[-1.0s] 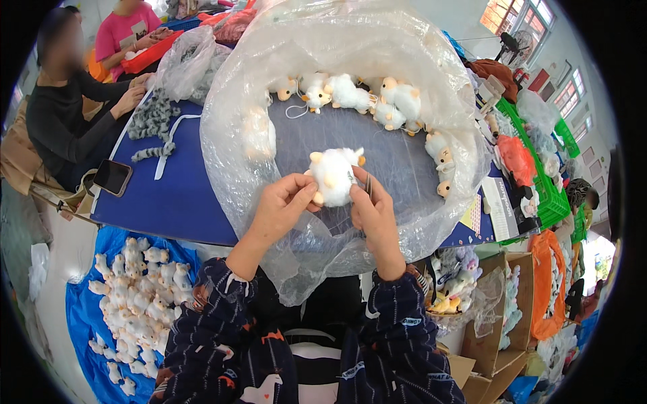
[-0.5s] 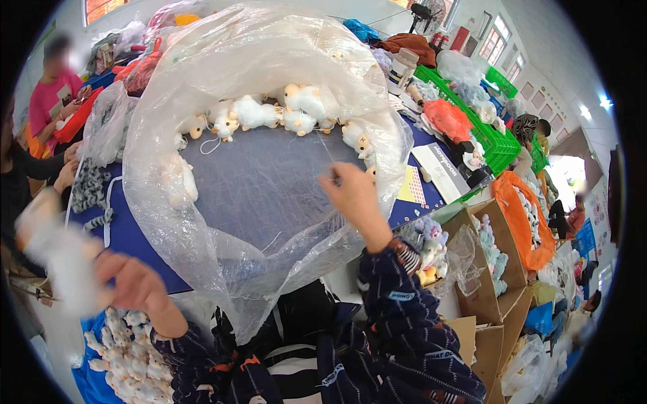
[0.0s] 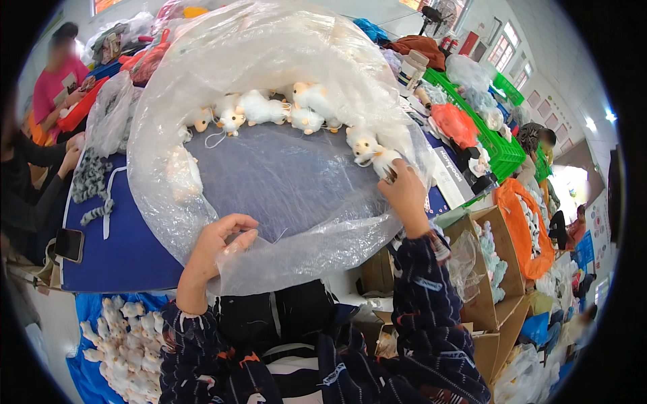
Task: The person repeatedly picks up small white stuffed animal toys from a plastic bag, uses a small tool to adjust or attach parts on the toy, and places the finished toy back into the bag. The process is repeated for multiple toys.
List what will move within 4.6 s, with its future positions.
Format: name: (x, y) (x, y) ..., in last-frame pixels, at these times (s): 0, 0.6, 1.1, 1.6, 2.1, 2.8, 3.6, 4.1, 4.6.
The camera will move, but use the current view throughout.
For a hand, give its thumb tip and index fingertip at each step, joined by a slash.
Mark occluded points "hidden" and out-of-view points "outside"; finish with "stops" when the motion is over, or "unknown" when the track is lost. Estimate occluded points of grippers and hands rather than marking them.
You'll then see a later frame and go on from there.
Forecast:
white plush sheep: (386, 164) (247, 215) (234, 229) (240, 223) (244, 226) (229, 199) (227, 196) (227, 193) (246, 191)
small metal thread snips: (391, 175) (304, 213) (290, 214) (301, 218) (314, 180) (280, 227) (274, 216) (283, 215) (298, 205)
left hand: (254, 237)/(254, 225) (265, 240)/(251, 200) (234, 225)/(235, 210) (259, 241)/(232, 207) (257, 237)/(234, 209) (235, 199)/(225, 186) (228, 199)/(226, 196) (237, 207)/(233, 199) (260, 210)/(246, 192)
right hand: (384, 182)/(393, 167) (275, 228)/(271, 194) (264, 219)/(264, 205) (272, 223)/(273, 206) (288, 177)/(290, 168) (261, 229)/(261, 213) (260, 221)/(261, 207) (259, 217)/(263, 205) (278, 204)/(277, 199)

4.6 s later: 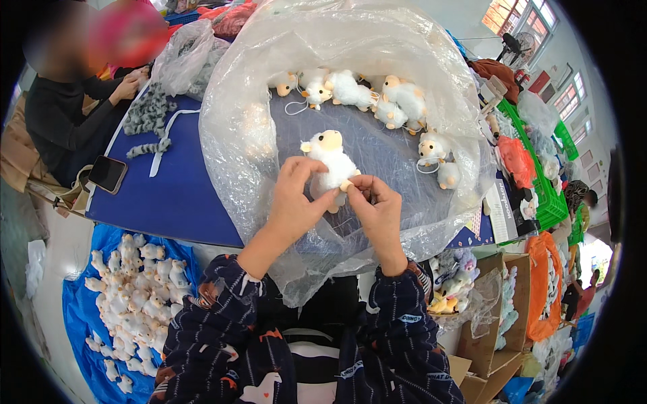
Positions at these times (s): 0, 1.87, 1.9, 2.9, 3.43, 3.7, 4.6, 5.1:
left hand: (331, 189)/(323, 168) (342, 193)/(337, 165) stops
right hand: (350, 188)/(350, 183) (354, 202)/(366, 190) (354, 202)/(366, 190) (350, 200)/(355, 181) (355, 198)/(355, 182) (356, 199)/(359, 182) (357, 201)/(363, 183) (351, 201)/(357, 181)

